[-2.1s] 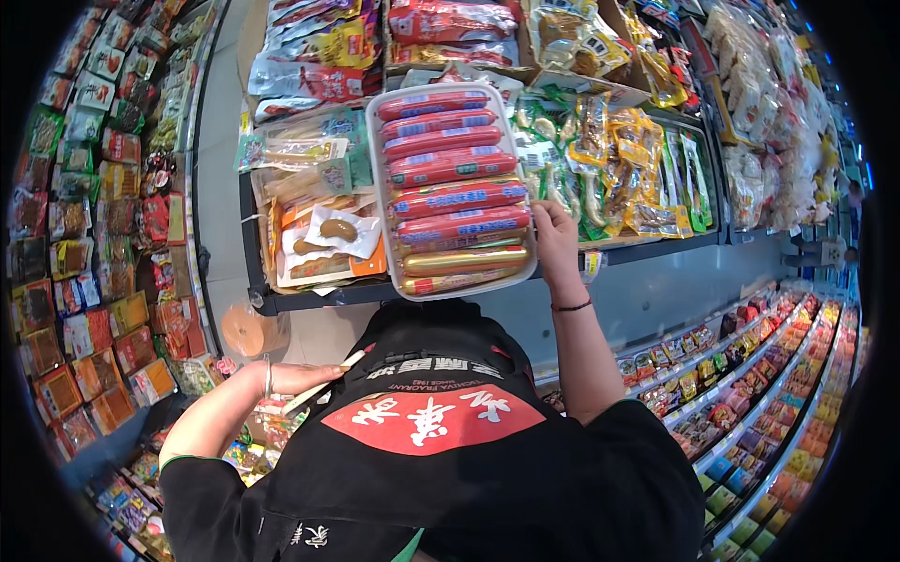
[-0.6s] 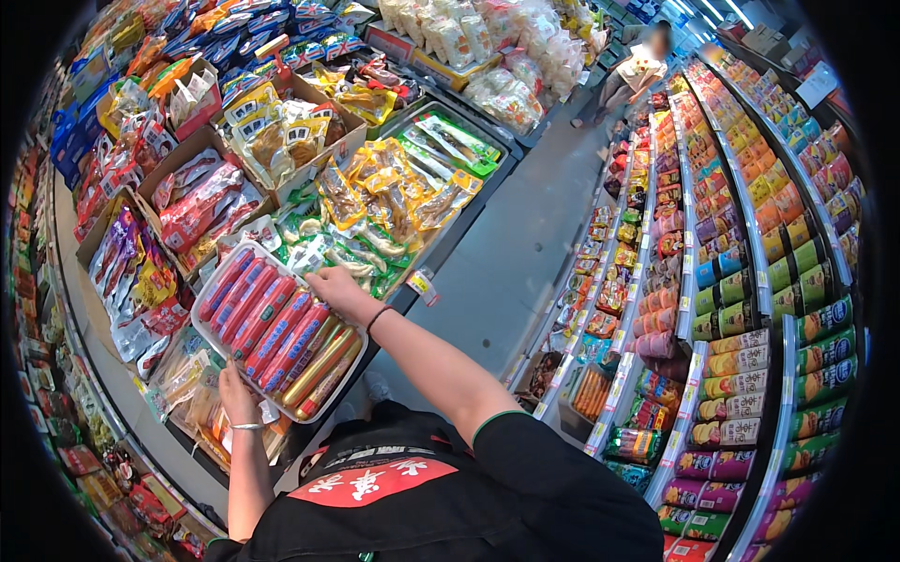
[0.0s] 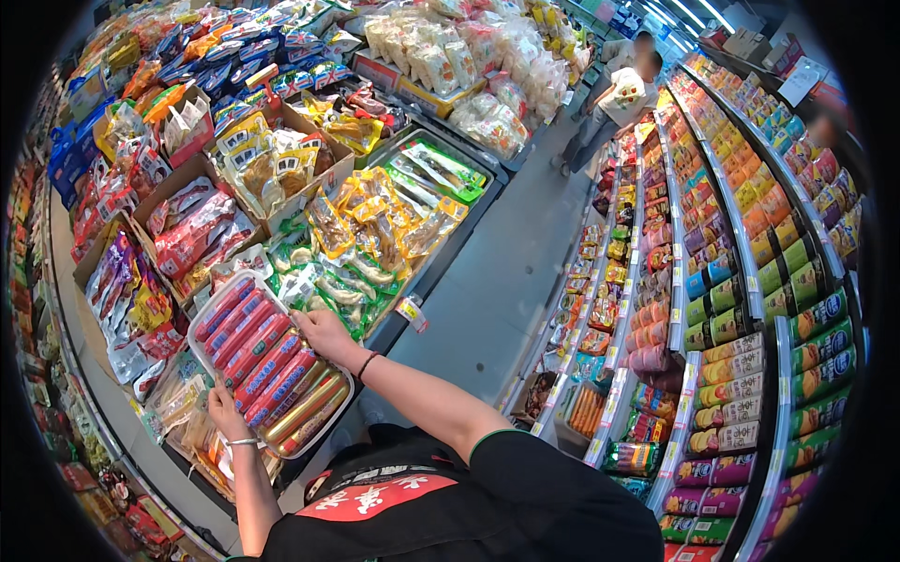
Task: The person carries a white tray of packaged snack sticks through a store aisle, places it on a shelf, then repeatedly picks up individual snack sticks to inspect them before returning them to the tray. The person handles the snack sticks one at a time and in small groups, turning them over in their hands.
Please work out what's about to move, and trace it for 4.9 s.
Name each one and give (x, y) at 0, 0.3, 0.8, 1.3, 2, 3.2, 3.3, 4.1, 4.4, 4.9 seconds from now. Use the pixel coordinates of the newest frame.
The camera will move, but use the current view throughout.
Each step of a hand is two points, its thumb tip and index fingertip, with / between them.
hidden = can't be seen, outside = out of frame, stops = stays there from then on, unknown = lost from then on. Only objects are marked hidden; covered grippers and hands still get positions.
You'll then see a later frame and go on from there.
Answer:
white tray of red sausage sticks: (269, 362) (275, 370) (360, 420) (469, 468) (523, 445) (537, 445) (537, 446) (553, 454) stops
left hand: (215, 382)/(227, 396) (216, 384)/(227, 399) (270, 386)/(278, 403) (436, 433)/(424, 446) (544, 424)/(530, 422) (529, 426)/(515, 429) (532, 429)/(518, 429) (550, 450)/(531, 446) (550, 455)/(532, 450) (507, 454)/(503, 451)
right hand: (294, 311)/(309, 335) (307, 323)/(318, 347) (429, 400)/(411, 420) (509, 481)/(494, 478) (523, 478)/(514, 473) (527, 474)/(525, 471) (528, 474)/(526, 471) (519, 472)/(518, 471) (518, 467)/(515, 463) (505, 470)/(500, 468)

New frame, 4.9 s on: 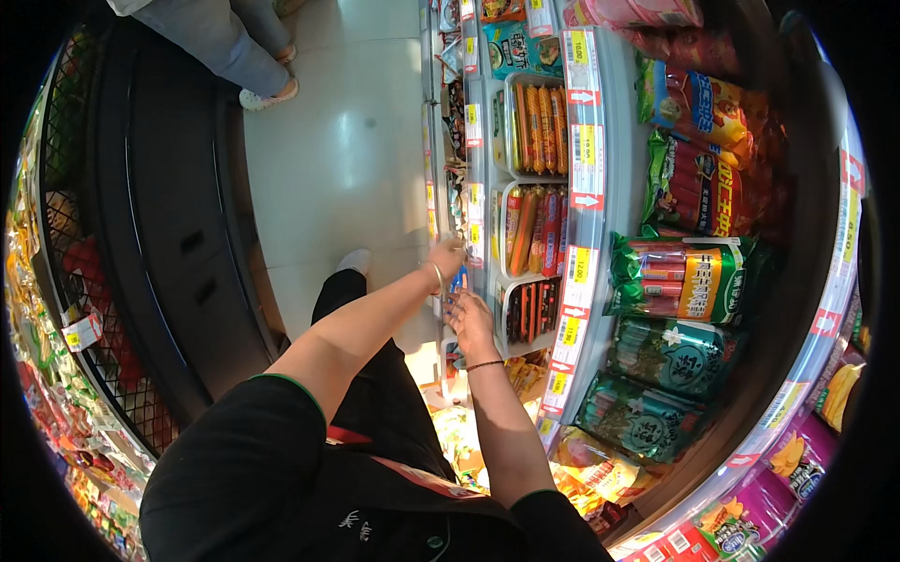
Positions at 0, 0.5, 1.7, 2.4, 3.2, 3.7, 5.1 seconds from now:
white tray of orange sausage sticks: (539, 128) (539, 128) (518, 123) (472, 113) (438, 117) (335, 243) (166, 519)
left hand: (465, 249)/(462, 242) (506, 125)/(490, 127) (478, 112)/(459, 112) (411, 109)/(393, 115) (358, 121)/(344, 127) (248, 282)/(242, 286) (180, 532)/(180, 529)
right hand: (463, 293)/(457, 288) (451, 313)/(446, 311) (459, 303)/(452, 299) (545, 153)/(548, 159) (537, 125)/(532, 130) (482, 205)/(483, 200) (137, 481)/(144, 481)

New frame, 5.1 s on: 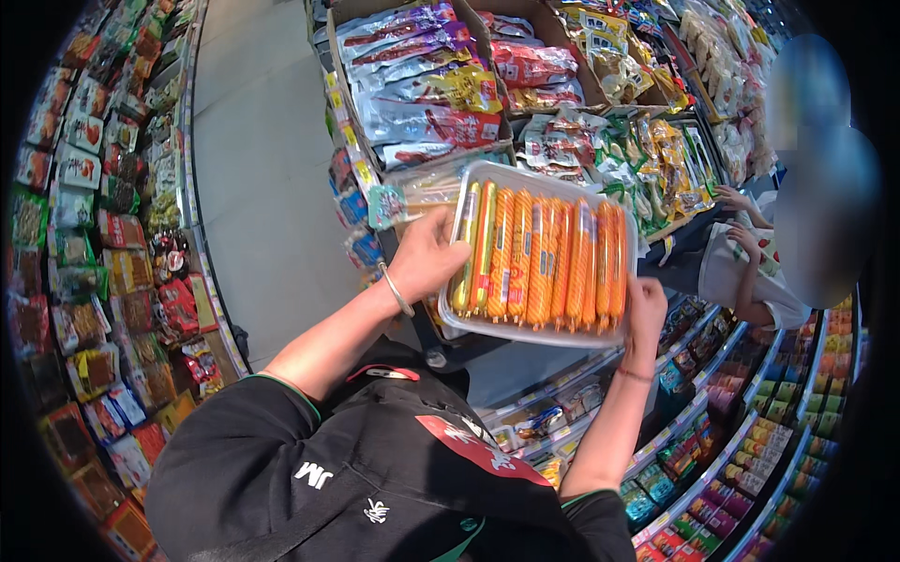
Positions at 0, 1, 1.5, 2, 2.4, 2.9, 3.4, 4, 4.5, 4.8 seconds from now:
white tray of orange sausage sticks: (541, 257) (513, 191) stops
left hand: (461, 244)/(451, 240) (411, 226)/(399, 239) (381, 165)/(362, 168) (364, 165)/(344, 161) (383, 87)/(364, 89) outside (402, 50)/(402, 47) (395, 75)/(403, 70) stops
right hand: (630, 274)/(630, 284) (577, 185)/(579, 200) (243, 67)/(265, 73) (164, 85)/(184, 82) (203, 1)/outside outside (420, 25)/(416, 46) (393, 41)/(390, 63) stops

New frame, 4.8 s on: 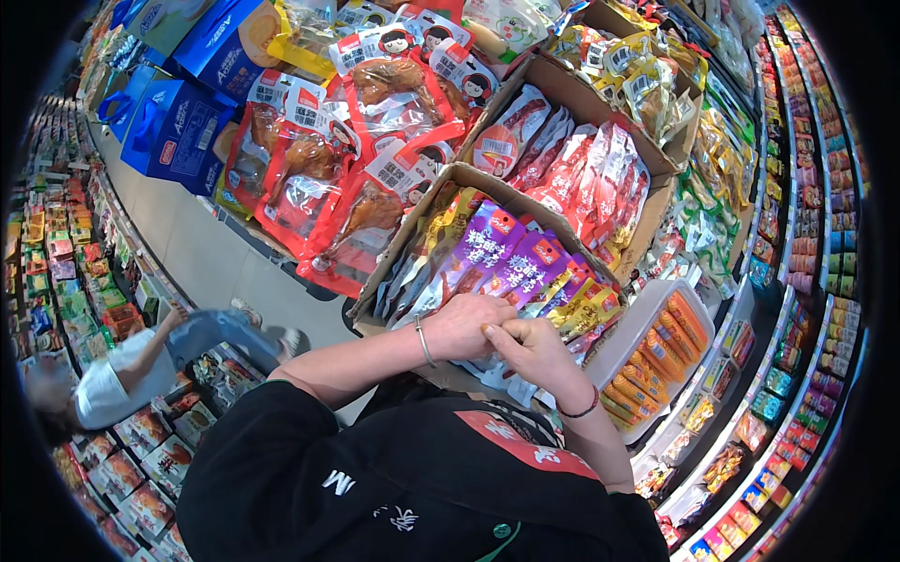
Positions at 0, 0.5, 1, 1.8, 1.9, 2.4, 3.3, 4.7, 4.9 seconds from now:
white tray of orange sausage sticks: (652, 358) (652, 358) (652, 358) (652, 358) (648, 362) (643, 351) (656, 332) (679, 373) (679, 373)
orange wrapped sausage stick: hidden hidden hidden hidden hidden hidden (648, 335) (648, 349) (643, 391)
left hand: (502, 340)/(504, 326) (501, 342)/(501, 328) (511, 378)/(507, 364) (549, 422)/(545, 411) (555, 429)/(551, 420) (588, 369)/(593, 344) (612, 332)/(614, 308) (627, 394)/(630, 377) (649, 399)/(655, 374)
right hand: (488, 331)/(503, 355) (492, 339)/(505, 357) (580, 367)/(575, 389) (660, 411)/(658, 410) (657, 410)/(659, 407) (660, 386)/(664, 378) (685, 359)/(682, 356) (653, 391)/(665, 372) (653, 423)/(670, 405)

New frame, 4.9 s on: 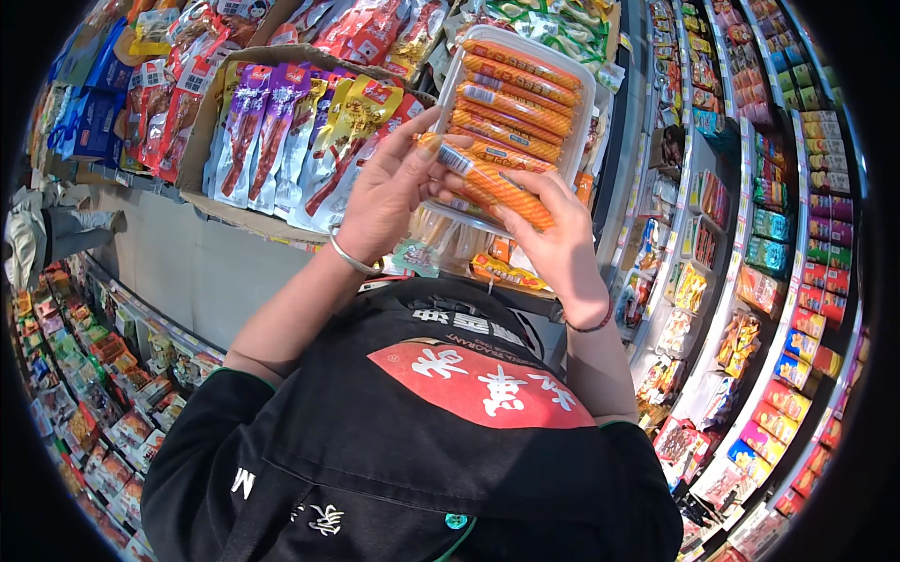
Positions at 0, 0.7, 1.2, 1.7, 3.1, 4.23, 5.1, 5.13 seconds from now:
orange wrapped sausage stick: (487, 183) (494, 191) (490, 191) (487, 192) (355, 177) (385, 201) stops
orange wrapped sausage stick: hidden hidden hidden hidden (473, 195) (459, 198) (452, 198) (452, 198)
left hand: (425, 144)/(444, 125) (400, 148)/(422, 147) (393, 152)/(419, 150) (390, 154)/(419, 151) (368, 133)/(371, 152) (396, 152)/(424, 139) stops
right hand: (503, 210)/(516, 174) (546, 216)/(535, 196) (545, 215)/(531, 197) (544, 214)/(527, 197) (497, 219)/(511, 202) (476, 240)/(483, 208) (464, 245)/(477, 207) (464, 246)/(477, 207)

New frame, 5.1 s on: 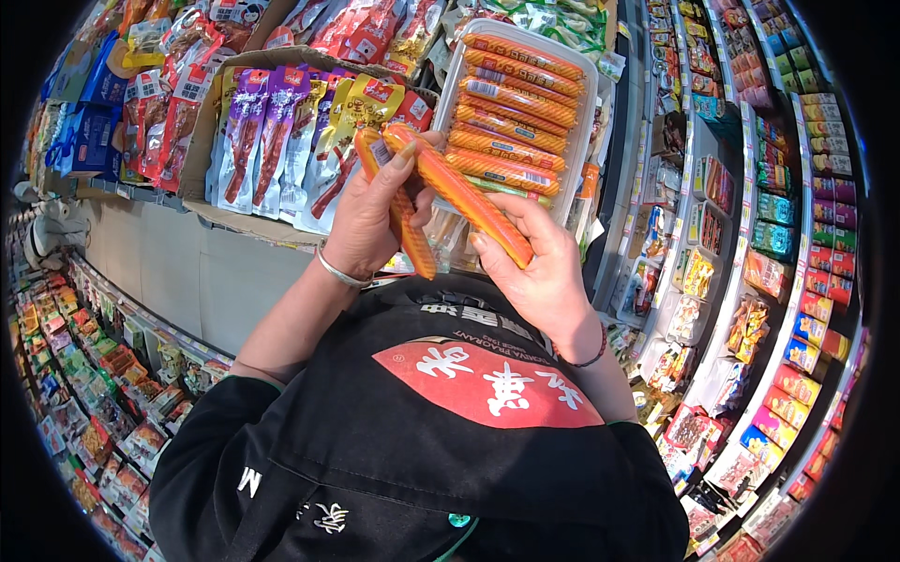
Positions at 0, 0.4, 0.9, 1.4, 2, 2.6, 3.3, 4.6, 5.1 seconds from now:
white tray of orange sausage sticks: (513, 122) (513, 122) (513, 122) (513, 122) (513, 122) (513, 122) (513, 122) (503, 124) (528, 111)
orange wrapped sausage stick: (397, 204) (370, 194) (304, 149) (301, 138) (299, 146) (284, 174) (477, 253) (520, 257) hidden
orange wrapped sausage stick: (458, 194) (396, 184) (311, 141) (328, 166) (315, 173) (298, 166) (486, 240) (526, 245) hidden
orange wrapped sausage stick: (503, 171) (503, 171) (503, 171) (485, 173) (520, 148) (494, 165) (465, 160) hidden hidden
gold wrapped sausage stick: hidden (482, 188) (482, 188) (482, 188) (506, 158) (489, 181) (458, 178) hidden hidden
left hand: (401, 148)/(433, 136) (373, 146)/(392, 129) (326, 132)/(297, 111) (328, 157)/(299, 138) (313, 144)/(290, 135) (275, 128)/(257, 118) (467, 233)/(427, 224) (465, 233)/(446, 224) (501, 231)/(476, 219)
right hand: (476, 243)/(486, 203) (464, 229)/(471, 202) (515, 194)/(525, 155) (515, 203)/(523, 181) (536, 186)/(542, 162) (525, 211)/(539, 173) (610, 249)/(609, 235) (509, 40)/(519, 46) (513, 29)/(535, 33)

